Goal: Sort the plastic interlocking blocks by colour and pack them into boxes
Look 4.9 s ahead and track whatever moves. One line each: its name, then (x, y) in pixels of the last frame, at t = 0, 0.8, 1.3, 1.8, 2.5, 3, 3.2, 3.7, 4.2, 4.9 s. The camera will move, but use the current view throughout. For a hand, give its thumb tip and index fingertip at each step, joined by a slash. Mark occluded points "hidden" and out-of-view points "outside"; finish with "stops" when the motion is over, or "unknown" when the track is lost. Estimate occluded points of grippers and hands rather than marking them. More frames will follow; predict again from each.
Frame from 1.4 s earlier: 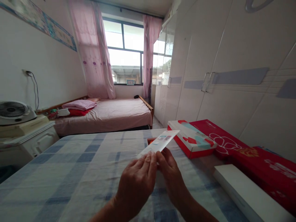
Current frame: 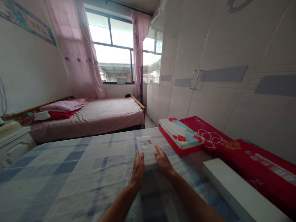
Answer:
small white cardboard box: (148, 158) (202, 196) (210, 199) (209, 195) stops
white card with small printed labels: (147, 150) (195, 180) (202, 182) (203, 178) stops
left hand: (141, 154)/(138, 150) (195, 197)/(182, 181) (201, 203)/(185, 185) (190, 198)/(180, 181) (67, 201)/(69, 186) (73, 198)/(70, 184) (136, 203)/(139, 204) (137, 202)/(142, 202) (138, 202)/(141, 203) (137, 204)/(139, 204)
right hand: (155, 150)/(155, 145) (213, 187)/(207, 175) outside/(226, 221) outside (144, 198)/(142, 182) (143, 200)/(140, 185) (141, 201)/(140, 185) (143, 199)/(140, 184) (145, 200)/(141, 186) (185, 187)/(182, 166)

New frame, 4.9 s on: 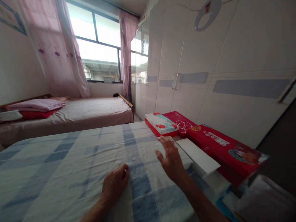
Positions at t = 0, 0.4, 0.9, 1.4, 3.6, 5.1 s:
small white cardboard box: (182, 160) (175, 158) (172, 157) (166, 161) outside (13, 192)
white card with small printed labels: (178, 152) (174, 151) (173, 150) (168, 152) (76, 141) (52, 143)
orange interlocking blocks: hidden hidden hidden hidden outside (20, 201)
left hand: (125, 172)/(127, 172) (125, 172)/(128, 172) (125, 173)/(128, 172) (130, 173)/(134, 171) outside/(8, 178) (15, 207)/outside
right hand: (158, 151)/(157, 139) (176, 166)/(188, 154) (172, 167)/(180, 155) (169, 168)/(174, 156) (90, 144)/(92, 140) (103, 181)/(98, 175)

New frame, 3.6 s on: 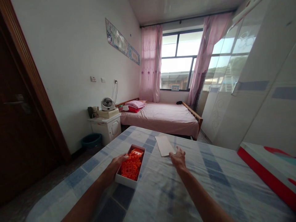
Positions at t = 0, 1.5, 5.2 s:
small white cardboard box: (131, 166) (138, 169) (140, 136)
orange interlocking blocks: (132, 165) (144, 183) (127, 180)
left hand: (131, 156)/(135, 155) (136, 179)/(130, 160) (168, 182)/(168, 170)
right hand: (171, 153)/(172, 148) (190, 214)/(181, 197) (181, 200)/(184, 173)

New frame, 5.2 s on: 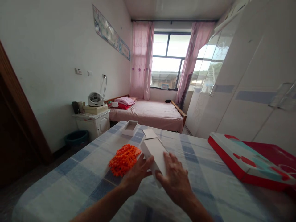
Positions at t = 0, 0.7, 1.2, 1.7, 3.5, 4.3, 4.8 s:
white iPhone box: (153, 160) (138, 160) (140, 155) (121, 145) (132, 150) (133, 149) (137, 144)
white card with light bulb picture: (157, 154) (144, 153) (158, 149) (157, 137) (149, 133) stops
purple interlocking blocks: hidden (143, 167) (140, 156) (122, 144) (134, 161) hidden hidden
left hand: (152, 158)/(152, 152) (136, 152)/(136, 147) (134, 151)/(134, 145) (116, 140)/(118, 138) (127, 140)/(130, 140) (128, 143)/(127, 137) (133, 144)/(133, 134)
right hand: (161, 171)/(165, 153) (148, 174)/(149, 158) (166, 148)/(161, 149) (162, 136)/(161, 138) (143, 146)/(140, 145) (145, 144)/(139, 144) (148, 143)/(143, 142)

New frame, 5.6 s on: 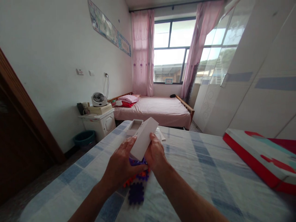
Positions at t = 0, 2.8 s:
white iPhone box: (144, 139) (135, 126)
red shoebox: (261, 168) (273, 171)
white, teal and red patterned lid: (267, 154) (279, 156)
left hand: (144, 160)/(136, 136) (272, 163)/(272, 167)

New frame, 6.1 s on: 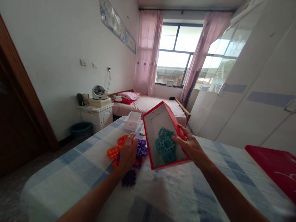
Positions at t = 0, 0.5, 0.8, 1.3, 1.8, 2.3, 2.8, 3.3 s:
red shoebox: (166, 136) (136, 126) (133, 124) (129, 122) (132, 115) (137, 109) (171, 123) (165, 131)
teal interlocking blocks: (166, 145) (140, 143) (130, 138) (135, 147) stops
left hand: (138, 140)/(139, 135) (126, 139)/(130, 136) (126, 140)/(127, 136) unknown
right hand: (171, 135)/(175, 124) (144, 137)/(146, 119) (138, 140)/(138, 122) (136, 141)/(134, 123) (142, 138)/(143, 119) (147, 135)/(151, 115) (181, 121)/(180, 121) (181, 129)/(182, 127)

